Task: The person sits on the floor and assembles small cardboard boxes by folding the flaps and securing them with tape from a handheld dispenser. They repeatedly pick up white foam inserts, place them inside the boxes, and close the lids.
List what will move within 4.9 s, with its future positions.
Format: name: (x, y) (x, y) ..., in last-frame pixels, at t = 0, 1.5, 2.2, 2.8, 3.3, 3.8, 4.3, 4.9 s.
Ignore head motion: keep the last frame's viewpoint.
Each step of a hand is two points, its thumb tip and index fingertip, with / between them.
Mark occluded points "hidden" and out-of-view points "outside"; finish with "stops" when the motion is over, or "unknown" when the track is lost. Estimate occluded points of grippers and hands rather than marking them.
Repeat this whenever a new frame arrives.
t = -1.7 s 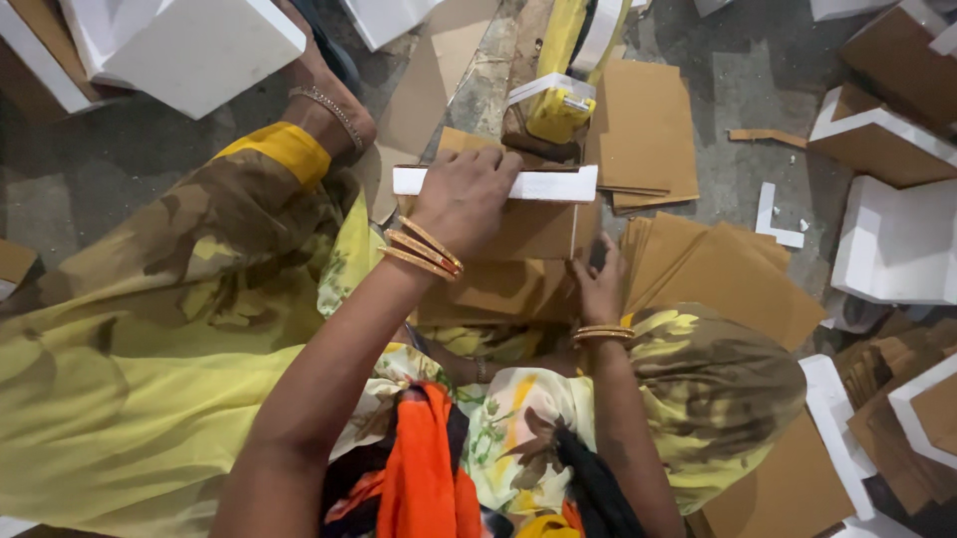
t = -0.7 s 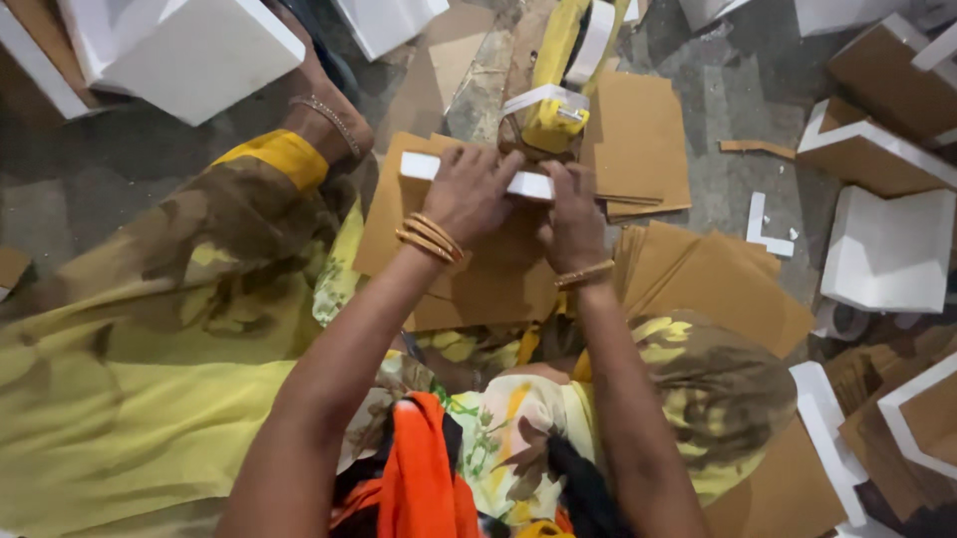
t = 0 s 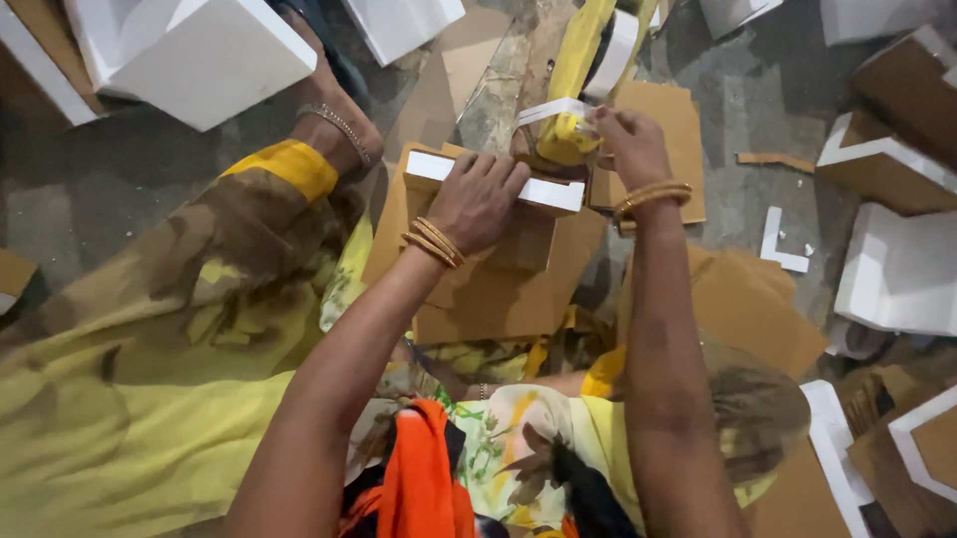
white foam corner with cardboard lining: (496, 205) (502, 204) (515, 225) (557, 232) (561, 233) (596, 235) (596, 230) (595, 226)
left hand: (509, 196)/(518, 174) (519, 192)/(535, 169) (533, 218)/(544, 203) (514, 202)/(532, 181) (506, 201)/(529, 179) (551, 206)/(557, 180) (547, 210)/(554, 181) (540, 215)/(546, 184)
right hand: (606, 112)/(599, 120) (573, 158)/(597, 117) (582, 221)/(570, 193) (618, 246)/(625, 215) (610, 125)/(606, 134) (545, 228)/(546, 219) (542, 230)/(543, 223) (553, 239)/(558, 227)

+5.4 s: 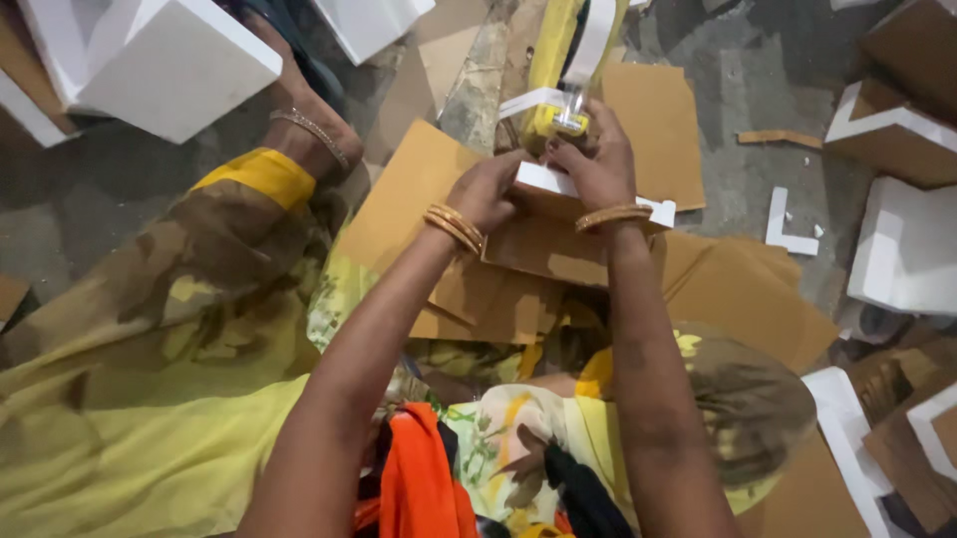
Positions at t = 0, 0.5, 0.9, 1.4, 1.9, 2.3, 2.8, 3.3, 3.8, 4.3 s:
white foam corner with cardboard lining: (576, 221) (558, 256) (550, 252) (555, 256) (557, 254) (558, 248) (670, 174) hidden hidden hidden
large brown cardboard sheet: (434, 224) (434, 224) (434, 224) (434, 224) (434, 224) (434, 224) (434, 224) (489, 232) (484, 225) (453, 222)
left hand: (513, 202)/(527, 167) (492, 229)/(514, 189) (496, 233)/(507, 190) (495, 238)/(504, 188) (510, 240)/(520, 162) (520, 237)/(521, 164) (428, 176)/(398, 147) (430, 210)/(406, 181) (432, 211)/(402, 202) (425, 210)/(398, 202)
right hand: (554, 145)/(574, 99) (536, 191)/(585, 127) (534, 197)/(537, 180) (546, 199)/(557, 176) (572, 261)/(570, 225) (570, 263)/(573, 221) (676, 207)/(699, 195) (534, 221)/(534, 201) (627, 174)/(639, 162) (498, 199)/(504, 179)

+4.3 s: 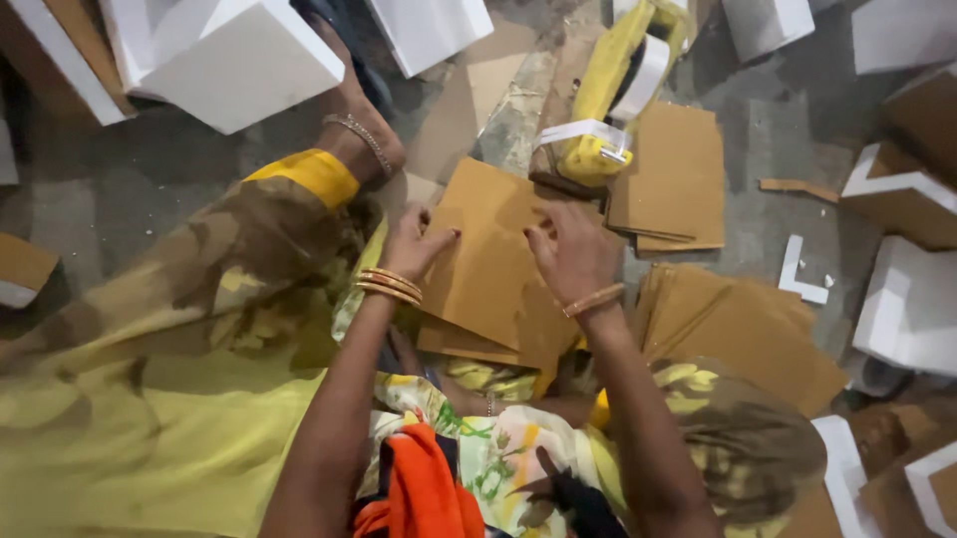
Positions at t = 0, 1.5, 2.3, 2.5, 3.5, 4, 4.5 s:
white foam corner piece: hidden (833, 191) (518, 325) (509, 318) (506, 280) (508, 282) (524, 263)
large brown cardboard sheet: (490, 254) (527, 280) (518, 249) (520, 244) (536, 213) stops
left hand: (456, 231)/(430, 220) (534, 355)/(540, 328) (462, 247)/(463, 192) (465, 218)/(468, 184) (539, 274)/(560, 230) (555, 276)/(590, 239) (545, 262)/(539, 230)
right hand: (533, 230)/(540, 211) (817, 300)/(905, 271) (586, 329)/(581, 296) (579, 318)/(573, 290) (555, 287)/(604, 233) (561, 278)/(591, 239) (588, 264)/(604, 237)

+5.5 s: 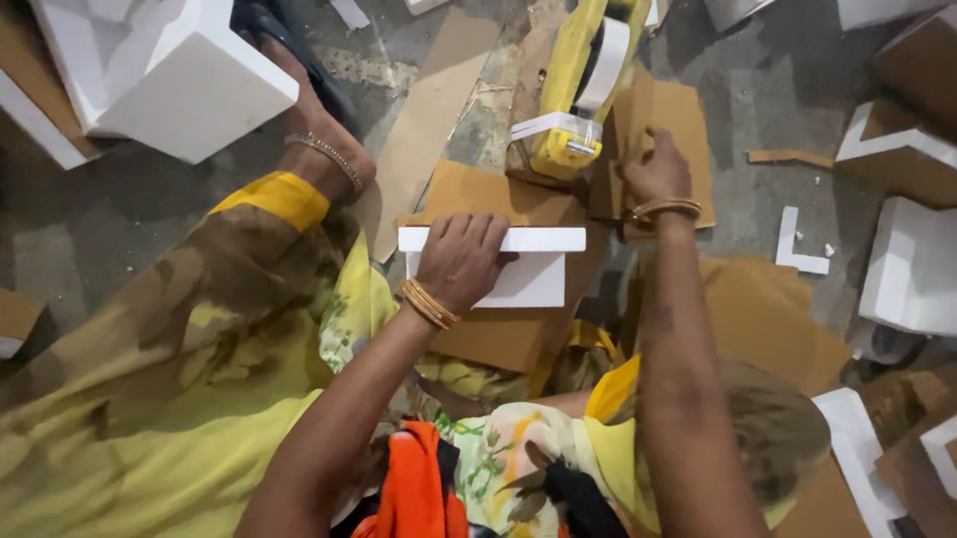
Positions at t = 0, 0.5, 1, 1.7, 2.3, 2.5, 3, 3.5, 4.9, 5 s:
white foam corner piece: (493, 259) (499, 263) (497, 259) (492, 249) (503, 233) (500, 239) (493, 236) (501, 225) stops
brown cardboard liner sheet: (640, 138) (779, 134) (653, 138) (762, 148) (476, 296) (470, 291) (486, 289) (486, 277) stops
left hand: (512, 256)/(504, 227) (514, 259)/(504, 229) (513, 256)/(505, 223) (511, 250)/(502, 217) (502, 217)/(513, 200) (522, 261)/(501, 220) (485, 243)/(496, 216) (468, 258)/(447, 182) (445, 240)/(420, 209) (450, 235)/(436, 203)
right hand: (623, 166)/(647, 129) (829, 160)/(846, 131) (650, 205)/(654, 171) (692, 238)/(723, 208) (524, 316)/(506, 283) (511, 303)/(496, 273) (547, 284)/(571, 257) (552, 245)/(564, 208) (523, 245)/(546, 223) (534, 245)/(557, 219)

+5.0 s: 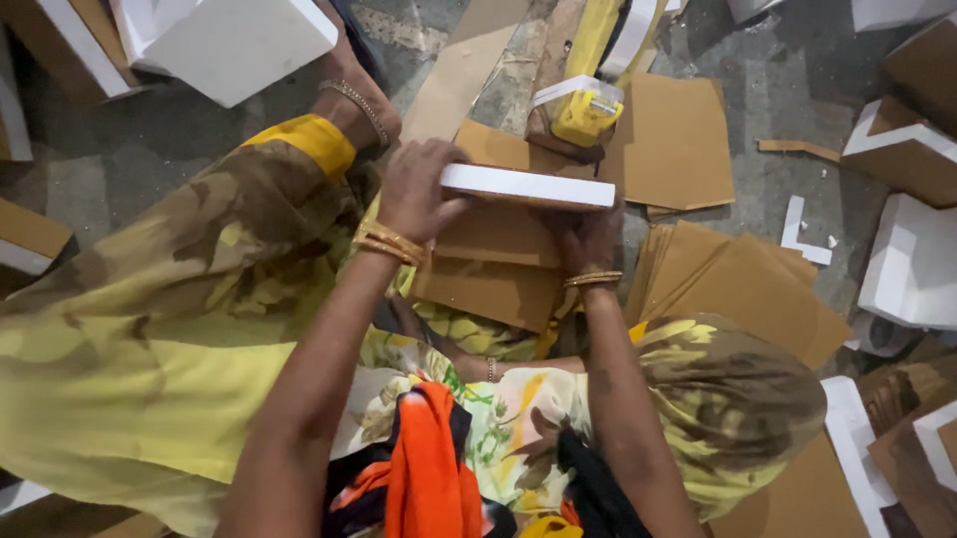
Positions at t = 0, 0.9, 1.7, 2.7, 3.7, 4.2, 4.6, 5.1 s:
white foam corner piece: (525, 190) (521, 176) (523, 157) (516, 170) (522, 204) (530, 187) (537, 188) (572, 195)
brown cardboard liner sheet: (505, 232) (522, 226) (521, 216) (520, 219) (511, 256) (520, 238) (528, 237) (549, 230)
left hand: (471, 196)/(460, 163) (539, 186)/(536, 162) (554, 179)/(538, 143) (528, 179)/(538, 155) (532, 212)/(545, 190) (538, 195)/(554, 175) (528, 188)/(546, 171) (496, 182)/(516, 151)
right hand: (548, 217)/(571, 195) (642, 155)/(638, 147) (578, 205)/(577, 205) (593, 170)/(629, 120) (591, 205)/(608, 156) (615, 213)/(622, 188) (605, 225)/(606, 200) (681, 175)/(673, 154)

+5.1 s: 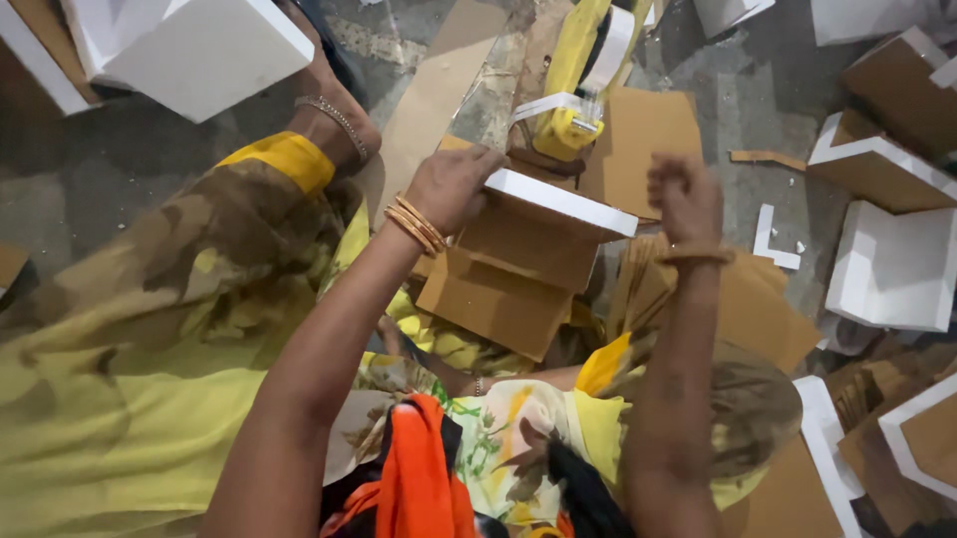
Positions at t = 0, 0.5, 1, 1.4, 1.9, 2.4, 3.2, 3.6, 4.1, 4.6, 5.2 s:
white foam corner piece: (556, 205) (588, 217) (597, 215) (599, 217) (597, 214) (596, 206) (584, 243) (580, 244) (583, 245) (620, 160) (506, 209)
brown cardboard liner sheet: (534, 239) (553, 253) (572, 250) (575, 252) (568, 248) (565, 246) (566, 282) (564, 283) (563, 283) (598, 209) (509, 249)
left hand: (480, 192)/(500, 161) (526, 197)/(543, 175) (528, 200)/(545, 173) (560, 207)/(546, 180) (533, 205)/(541, 174) (515, 204)/(534, 158) (504, 249)/(520, 208) (518, 255)/(534, 209) (511, 237)/(526, 208) (551, 242)/(523, 155) (498, 221)/(504, 202)
right hand: (661, 183)/(653, 162) (565, 189)/(563, 178) (536, 230)/(537, 221) (535, 233)/(534, 221) (562, 229)/(564, 222) (573, 147)/(603, 101) (545, 192)/(543, 171) (544, 201)/(543, 178) (544, 185)/(550, 166) (641, 224)/(658, 202) (564, 295)/(571, 273)

